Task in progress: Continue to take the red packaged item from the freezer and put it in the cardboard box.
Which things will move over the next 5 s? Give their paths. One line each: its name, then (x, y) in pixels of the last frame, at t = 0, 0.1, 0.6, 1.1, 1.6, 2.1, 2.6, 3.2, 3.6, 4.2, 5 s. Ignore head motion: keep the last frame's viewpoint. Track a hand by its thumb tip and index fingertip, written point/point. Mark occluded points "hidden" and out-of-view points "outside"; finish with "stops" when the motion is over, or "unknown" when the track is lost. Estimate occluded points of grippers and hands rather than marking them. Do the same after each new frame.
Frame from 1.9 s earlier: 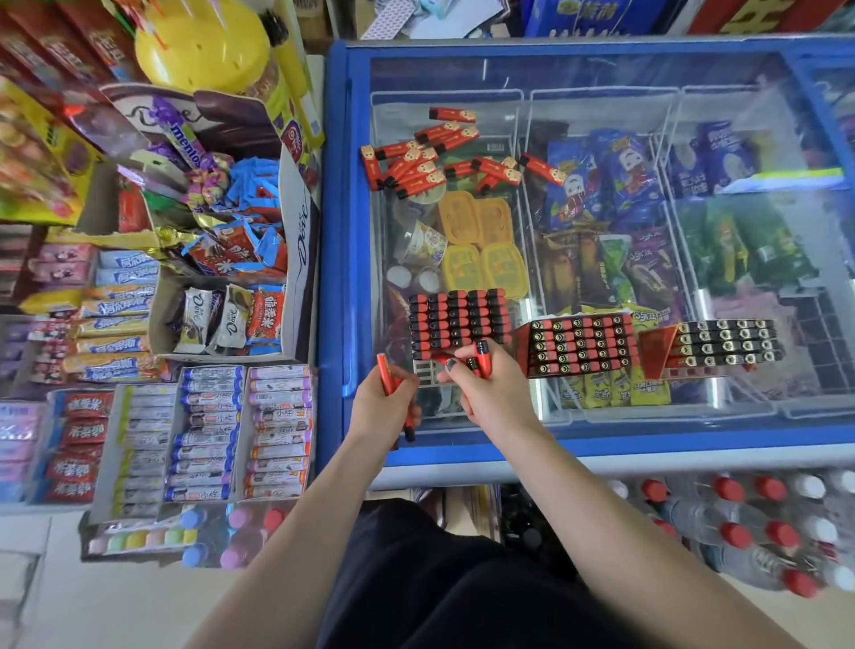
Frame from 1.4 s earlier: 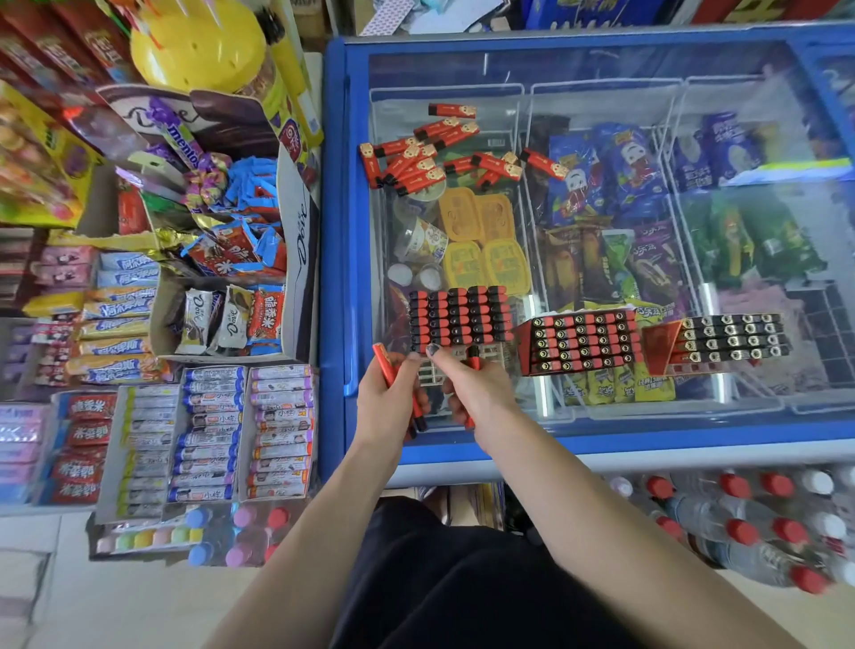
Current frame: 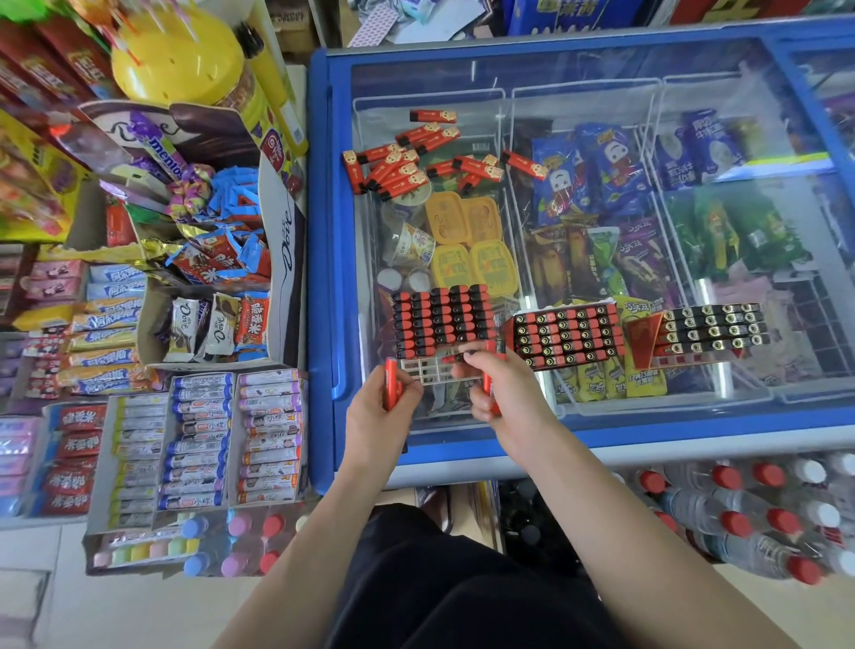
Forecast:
pair of red lighters: (489, 381) (489, 372) (467, 365) (476, 368) (474, 358) (456, 350) (450, 348) hidden hidden hidden hidden
small bunch of red lighters: (393, 385) (389, 383) (382, 361) (385, 358) (385, 358) (387, 357) (385, 358) (433, 405) (443, 404) (430, 436) (427, 421)
left hand: (413, 384)/(411, 393) (410, 377)/(403, 393) (408, 352)/(394, 374) (412, 347)/(399, 374) (412, 348)/(400, 372) (414, 348)/(402, 373) (403, 347)/(399, 373) (423, 360)/(446, 391) (433, 356)/(455, 382) (446, 384)/(453, 396) (425, 388)/(435, 386)
right hand: (465, 359)/(460, 354) (464, 357)/(457, 348) (444, 368)/(439, 358) (454, 337)/(458, 354) (469, 365)/(463, 352) (465, 359)/(461, 344) (460, 343)/(469, 358) (450, 390)/(449, 395) (465, 398)/(460, 387) (500, 368)/(492, 358) (483, 345)/(488, 345)

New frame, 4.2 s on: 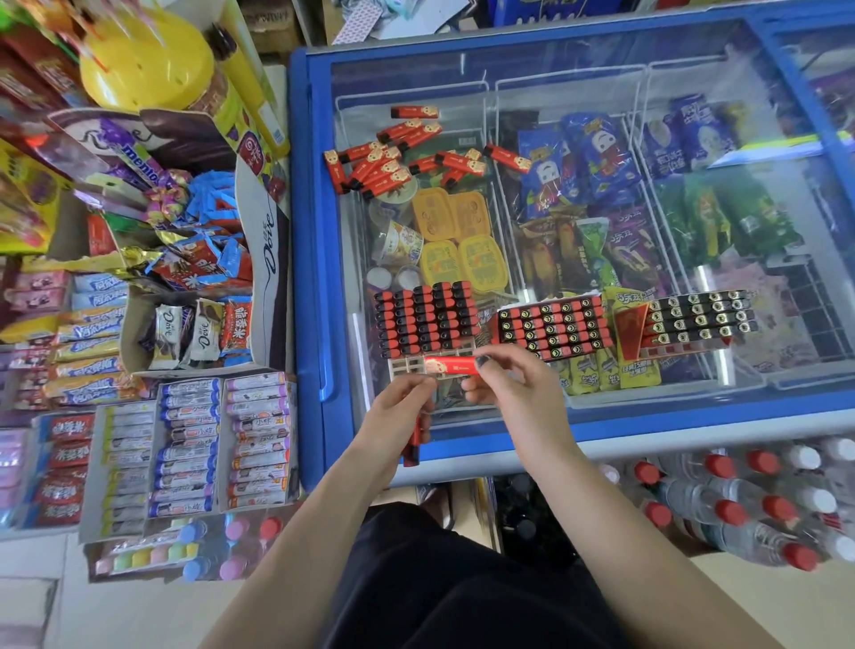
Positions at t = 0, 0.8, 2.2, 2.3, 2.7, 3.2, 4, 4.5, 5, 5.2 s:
small bunch of red lighters: (415, 435) (413, 420) (375, 433) (374, 432) (385, 420) (405, 394) (417, 362) (411, 357) hidden hidden
left hand: (431, 382)/(439, 394) (411, 387)/(422, 384) (396, 361)/(392, 375) (396, 361)/(393, 376) (387, 349)/(400, 372) (387, 349)/(393, 369) (416, 358)/(396, 363) (393, 314)/(368, 317) (395, 216)/(367, 168) (402, 204)/(364, 152)
right hand: (483, 365)/(475, 354) (468, 342)/(473, 342) (413, 375)/(393, 358) (414, 375)/(389, 360) (396, 404)/(404, 397) (426, 406)/(430, 399) (429, 368)/(425, 354) (441, 313)/(445, 310) (482, 229)/(488, 156) (470, 204)/(508, 135)

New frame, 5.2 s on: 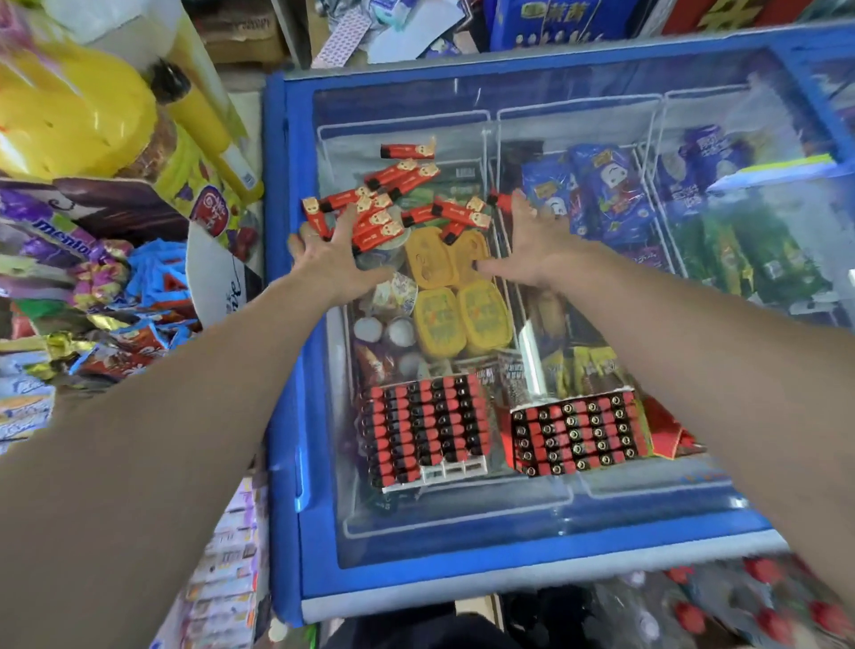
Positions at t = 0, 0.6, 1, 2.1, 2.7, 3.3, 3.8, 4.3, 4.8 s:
large bunch of red lighters: (361, 221) (371, 224) (380, 266) (349, 304) (366, 387) (389, 539) (389, 552) (372, 527) (381, 519)
handful of red lighters: (460, 215) (448, 212) (445, 223) (476, 284) (447, 385) (494, 516) (494, 560) (484, 550) (469, 550)
left hand: (394, 267)/(348, 203) (395, 251)/(366, 213) (394, 275)/(372, 236) (366, 303)/(349, 280) (389, 368)/(400, 346) (439, 531)/(429, 512) (432, 543)/(422, 536) (404, 509)/(391, 505) (423, 494)/(397, 501)
right hand: (473, 267)/(518, 185) (449, 260)/(443, 167) (449, 258)/(435, 199) (471, 253)/(466, 271) (450, 328)/(449, 345) (473, 459)/(491, 485) (459, 497)/(445, 510) (455, 488)/(446, 489) (430, 467)/(437, 487)

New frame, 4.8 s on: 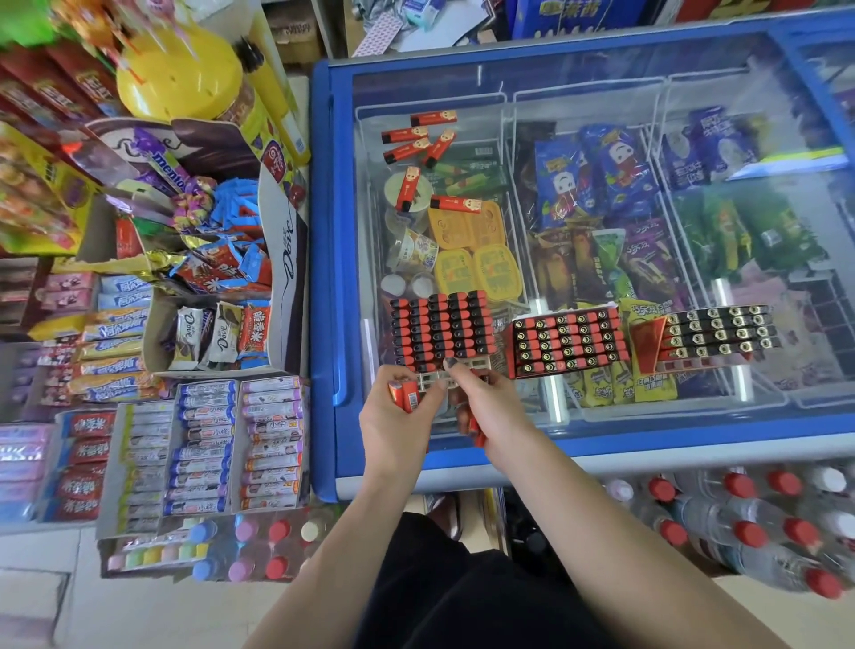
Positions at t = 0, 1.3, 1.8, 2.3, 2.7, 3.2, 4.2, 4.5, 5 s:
large bunch of red lighters: (403, 397) (423, 423) (417, 418) (413, 407) (420, 406) (440, 417) (408, 424) stops
handful of red lighters: (474, 426) (514, 433) (514, 432) (489, 429) (484, 425) (483, 409) (486, 366) (483, 356) hidden
left hand: (438, 378)/(417, 382) (457, 396)/(451, 402) (445, 398)/(438, 399) (440, 367)/(431, 385) (454, 375)/(440, 394) (464, 418)/(462, 409) (416, 384)/(416, 389) (416, 388)/(415, 393) (421, 387)/(423, 392)
right hand: (445, 362)/(450, 384) (484, 383)/(479, 383) (484, 378)/(488, 385) (469, 366)/(469, 365) (482, 349)/(467, 390) (490, 373)/(477, 376) (487, 367)/(485, 358) (482, 361)/(487, 366) (478, 369)/(482, 378)

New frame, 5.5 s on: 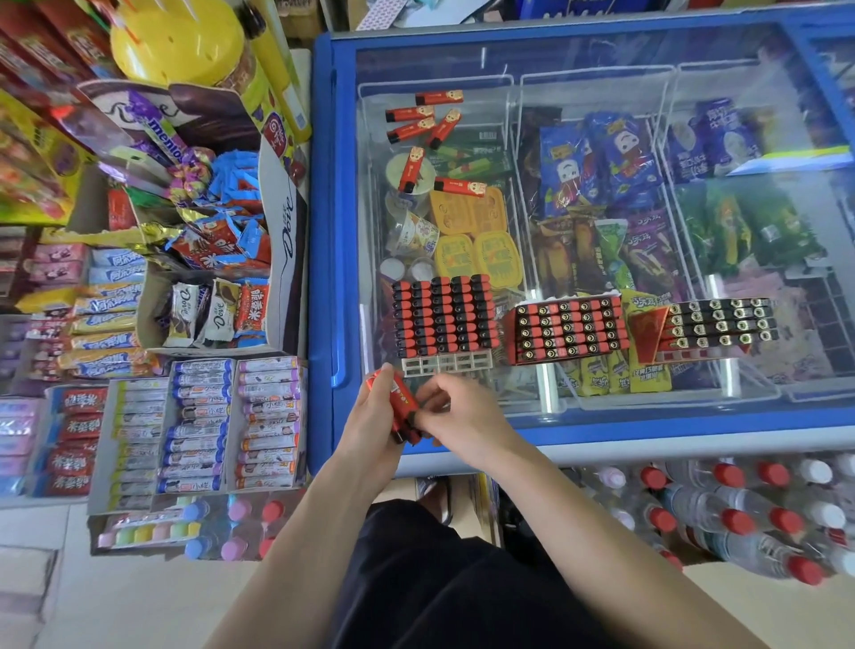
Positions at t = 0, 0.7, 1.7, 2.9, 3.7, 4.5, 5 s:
large bunch of red lighters: (402, 405) (391, 395) (396, 403) (387, 404) (406, 411) (420, 424) (437, 404)
left hand: (391, 365)/(407, 378) (422, 384)/(411, 384) (406, 358)/(411, 375) (400, 359)/(402, 383) (396, 369)/(423, 381) (413, 400)/(419, 393) (421, 392)/(427, 392)
right hand: (416, 417)/(416, 406) (428, 377)/(431, 376) (413, 409)/(425, 393) (439, 361)/(432, 359) (420, 417)/(424, 414) (464, 367)/(455, 352) (444, 353)/(466, 370)

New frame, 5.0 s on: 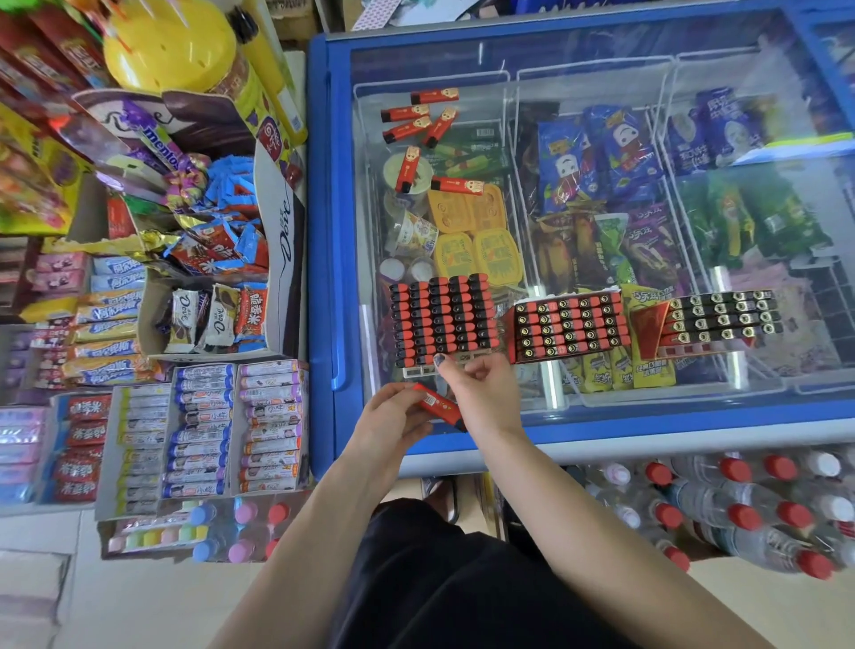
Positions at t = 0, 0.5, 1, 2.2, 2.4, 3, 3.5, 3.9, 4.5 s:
large bunch of red lighters: (437, 404) (451, 388) (461, 358) hidden hidden hidden hidden hidden hidden
few red lighters: (409, 114) (409, 114) (409, 114) (409, 114) (409, 114) (414, 122) (401, 156) (384, 196) (403, 290)
few red lighters: (458, 186) (458, 186) (458, 186) (449, 177) (442, 177) (437, 126) (431, 136) (465, 190) (478, 252)
left hand: (421, 393)/(427, 392) (424, 394)/(427, 392) (427, 347)/(398, 346) (417, 187)/(393, 179) (420, 180)/(397, 159) (415, 158)/(411, 100) (399, 168)/(389, 151) (395, 214)/(390, 214) (448, 301)/(435, 298)
right hand: (443, 353)/(465, 370) (482, 389)/(476, 379) (484, 355)/(483, 354) (461, 208)/(460, 157) (462, 199)/(457, 176) (442, 142)/(423, 82) (435, 158)/(444, 144) (452, 197)/(465, 198) (461, 243)/(461, 257)

